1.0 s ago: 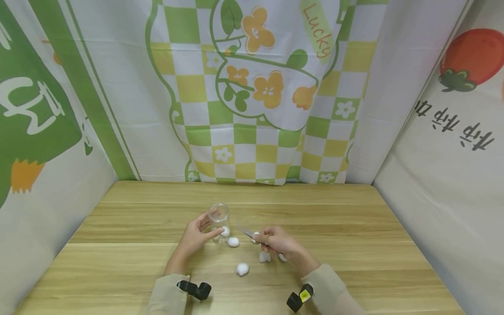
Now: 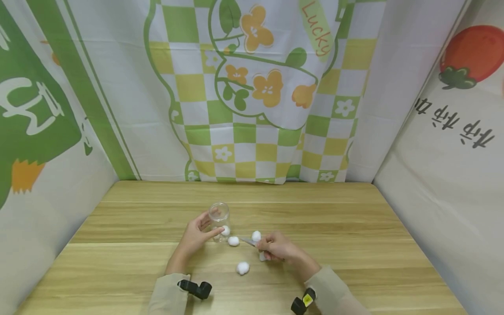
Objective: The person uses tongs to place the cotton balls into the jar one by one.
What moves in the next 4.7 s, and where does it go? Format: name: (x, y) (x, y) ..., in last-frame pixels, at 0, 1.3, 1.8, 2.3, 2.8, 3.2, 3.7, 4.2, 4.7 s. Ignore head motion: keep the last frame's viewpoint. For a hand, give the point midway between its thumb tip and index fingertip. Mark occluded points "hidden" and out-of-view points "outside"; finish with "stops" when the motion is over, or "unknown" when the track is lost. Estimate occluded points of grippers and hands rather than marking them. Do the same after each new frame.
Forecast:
metal tongs: (254, 244) (249, 246) (248, 246) (245, 245) (245, 245) (247, 245) (250, 245) (254, 241) (257, 234)
white cotton ball: (233, 242) (233, 242) (232, 241) (228, 241) (229, 242) (231, 240) (235, 239) (239, 236) (240, 228)
right hand: (251, 248) (248, 250) (246, 247) (245, 247) (246, 247) (246, 247) (250, 248) (254, 246) (258, 240)

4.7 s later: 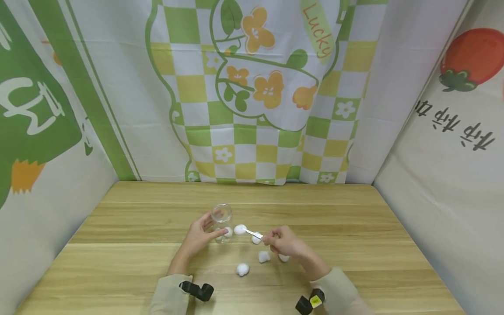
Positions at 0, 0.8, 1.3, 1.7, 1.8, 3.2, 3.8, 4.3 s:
metal tongs: (257, 235) (257, 225) (256, 222) (254, 219) (253, 219) (245, 215) stops
white cotton ball: (240, 229) (239, 218) (238, 214) (236, 212) (235, 211) (227, 208) (226, 210) hidden
right hand: (258, 241) (258, 232) (256, 228) (254, 226) (254, 225) (245, 221) stops

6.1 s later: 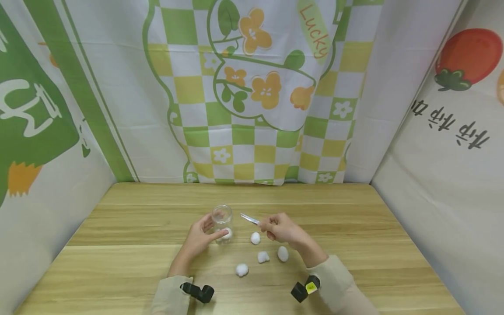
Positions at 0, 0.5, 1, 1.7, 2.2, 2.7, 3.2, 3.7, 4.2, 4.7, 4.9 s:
metal tongs: (254, 221) (256, 226) (257, 234) (256, 245) (257, 258) (259, 264) (261, 270) (259, 275) (257, 272) stops
right hand: (254, 228) (256, 232) (257, 239) (258, 250) (260, 261) (263, 267) (264, 272) (263, 277) (259, 275) (260, 270) (261, 269)

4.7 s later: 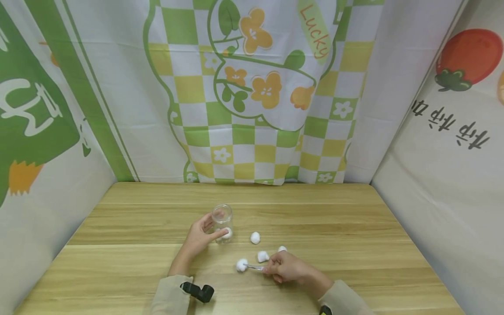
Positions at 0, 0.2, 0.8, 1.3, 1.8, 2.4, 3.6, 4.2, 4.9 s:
clear jar: (223, 224) (223, 224) (223, 224) (224, 224) (231, 227) stops
metal tongs: (257, 269) (258, 268) (261, 262) (262, 253) (263, 247) (264, 245) (264, 234) (261, 228) (260, 224)
white cotton ball: (242, 265) (242, 264) (243, 258) (245, 249) (246, 242) (246, 238) (246, 227) (244, 220) (243, 216)
right hand: (260, 270) (260, 269) (262, 266) (264, 258) (265, 253) (266, 250) (266, 239) (265, 234) (262, 230)

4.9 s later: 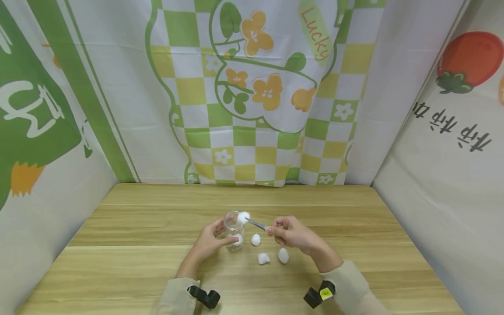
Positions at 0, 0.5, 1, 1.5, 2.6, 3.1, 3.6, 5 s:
metal tongs: (261, 226) (257, 223) (255, 223) (255, 224) (259, 224) (262, 225) (265, 229) (270, 237)
right hand: (263, 232) (259, 228) (257, 228) (255, 230) (260, 229) (262, 231) (265, 235) (269, 242)

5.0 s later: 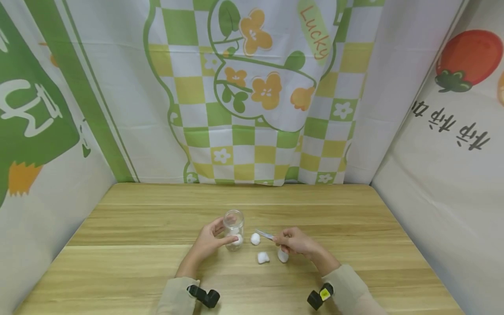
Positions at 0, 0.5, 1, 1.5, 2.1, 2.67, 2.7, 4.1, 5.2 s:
white cotton ball: (255, 239) (255, 239) (255, 239) (255, 239) (255, 239) (254, 239) (254, 239) (254, 234) (255, 227)

